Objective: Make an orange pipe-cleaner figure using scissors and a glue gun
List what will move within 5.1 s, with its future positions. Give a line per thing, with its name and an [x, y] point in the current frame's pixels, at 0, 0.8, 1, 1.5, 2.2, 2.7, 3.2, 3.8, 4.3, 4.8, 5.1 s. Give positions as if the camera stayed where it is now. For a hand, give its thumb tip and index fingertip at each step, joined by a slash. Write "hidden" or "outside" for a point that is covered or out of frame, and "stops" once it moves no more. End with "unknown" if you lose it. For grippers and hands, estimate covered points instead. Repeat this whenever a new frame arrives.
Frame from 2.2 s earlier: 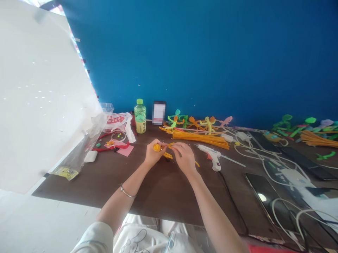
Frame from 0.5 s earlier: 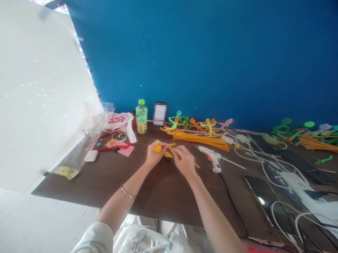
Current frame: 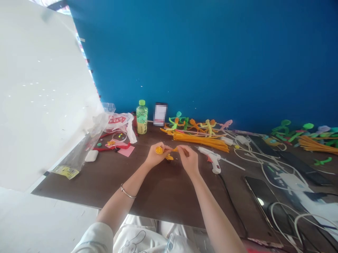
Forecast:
orange pipe-cleaner figure: [161, 150] [165, 149] [167, 151] [163, 146] [163, 144] [162, 144] [170, 147] [170, 147] stops
left hand: [171, 151]/[162, 151] [165, 147]/[169, 146] [166, 156]/[173, 146] [165, 149]/[169, 142] [165, 146]/[165, 143] [161, 140]/[164, 141] [169, 147]/[168, 146] [169, 146]/[168, 150] [168, 146]/[169, 147] [170, 147]/[167, 148] [171, 147]/[167, 147]
right hand: [179, 148]/[177, 148] [180, 149]/[182, 151] [179, 148]/[181, 151] [178, 149]/[178, 149] [178, 149]/[179, 150] [179, 147]/[178, 149] [174, 150]/[174, 144] [173, 151]/[172, 152] [174, 151]/[173, 152] [177, 150]/[175, 149] [177, 150]/[176, 150]

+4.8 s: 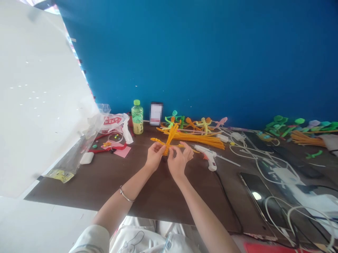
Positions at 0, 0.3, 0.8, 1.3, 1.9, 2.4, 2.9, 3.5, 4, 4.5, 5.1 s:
orange pipe-cleaner figure: [168, 145] [168, 145] [167, 145] [167, 145] [168, 145] [169, 146] [165, 144] [164, 146] [158, 146] [157, 145] [159, 147]
left hand: [165, 146]/[163, 147] [166, 146]/[162, 146] [166, 147]/[163, 145] [166, 147]/[163, 145] [167, 148]/[165, 147] [169, 149]/[167, 149] [162, 144]/[161, 144] [162, 144]/[161, 143] [164, 146]/[155, 148] [163, 145]/[155, 148] [166, 147]/[159, 144]
right hand: [173, 148]/[171, 148] [172, 149]/[171, 149] [170, 147]/[169, 148] [168, 148]/[167, 150] [169, 149]/[167, 147] [171, 148]/[170, 150] [171, 147]/[169, 146] [180, 144]/[181, 140] [173, 145]/[174, 144] [171, 149]/[167, 149] [175, 144]/[176, 147]

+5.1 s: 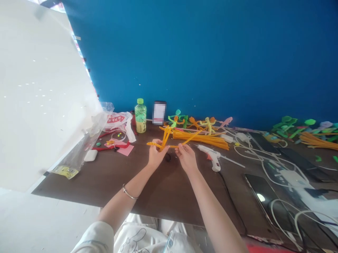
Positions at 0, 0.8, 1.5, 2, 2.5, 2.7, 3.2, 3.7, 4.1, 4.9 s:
orange pipe-cleaner figure: [163, 146] [157, 145] [157, 145] [157, 145] [157, 145] [159, 145] [154, 146] [156, 145] [157, 144] [154, 145]
left hand: [170, 147]/[162, 143] [169, 144]/[170, 145] [170, 147]/[170, 145] [170, 148]/[168, 145] [170, 149]/[169, 146] [171, 150]/[171, 147] [167, 145]/[165, 144] [168, 145]/[167, 144] [170, 148]/[169, 146] [167, 144]/[165, 144]
right hand: [179, 144]/[180, 146] [172, 146]/[173, 146] [174, 146]/[173, 146] [174, 147]/[174, 147] [175, 147]/[176, 148] [175, 147]/[177, 148] [172, 147]/[174, 149] [169, 150]/[167, 151] [176, 145]/[176, 146] [168, 150]/[168, 152]

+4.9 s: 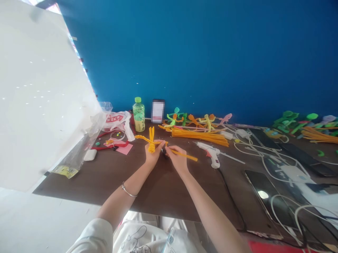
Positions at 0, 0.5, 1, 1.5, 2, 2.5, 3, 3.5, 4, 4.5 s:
orange pipe-cleaner figure: [152, 143] [156, 142] [157, 142] [155, 142] [155, 143] [167, 142] [166, 138] [162, 142] [164, 144] [157, 143]
left hand: [165, 142]/[163, 142] [166, 144]/[167, 144] [169, 146]/[167, 145] [164, 142]/[163, 142] [166, 143]/[165, 144] [163, 142]/[163, 144] [169, 146]/[163, 144] [165, 142]/[165, 138] [168, 146]/[170, 143] [165, 142]/[164, 142]
right hand: [166, 148]/[166, 150] [174, 143]/[174, 146] [174, 142]/[176, 147] [172, 144]/[173, 145] [170, 146]/[171, 146] [181, 141]/[182, 144] [183, 140]/[184, 142] [180, 142]/[181, 143] [180, 140]/[181, 142] [173, 143]/[175, 144]

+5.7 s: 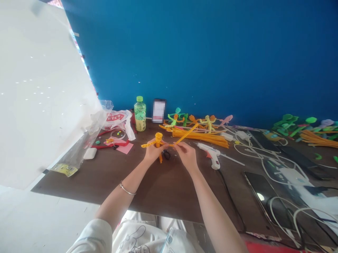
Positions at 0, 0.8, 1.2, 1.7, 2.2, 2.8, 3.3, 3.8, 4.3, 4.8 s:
right hand: [175, 145]/[174, 145] [171, 149]/[170, 145] [174, 147]/[171, 146] [173, 147]/[171, 146] [174, 146]/[174, 147] [175, 147]/[175, 145] [172, 150]/[170, 148] [172, 150]/[167, 147] [174, 149]/[168, 146] [173, 147]/[170, 147]

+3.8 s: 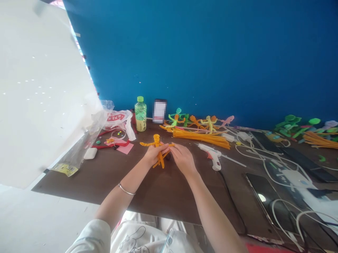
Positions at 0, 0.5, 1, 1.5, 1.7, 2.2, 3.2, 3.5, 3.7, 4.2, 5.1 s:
left hand: [167, 144]/[163, 144] [166, 143]/[163, 143] [166, 145]/[162, 144] [169, 152]/[166, 148] [169, 152]/[166, 148] [167, 145]/[161, 143] [172, 155]/[168, 151] [170, 151]/[165, 147] [169, 148]/[164, 145] [166, 144]/[163, 144] [170, 150]/[167, 147]
right hand: [172, 151]/[167, 147] [174, 150]/[168, 147] [173, 147]/[171, 148] [171, 150]/[173, 152] [170, 150]/[170, 150] [170, 146]/[170, 147] [175, 147]/[176, 147] [171, 148]/[173, 149] [169, 149]/[170, 149] [171, 149]/[168, 150] [171, 148]/[172, 149]

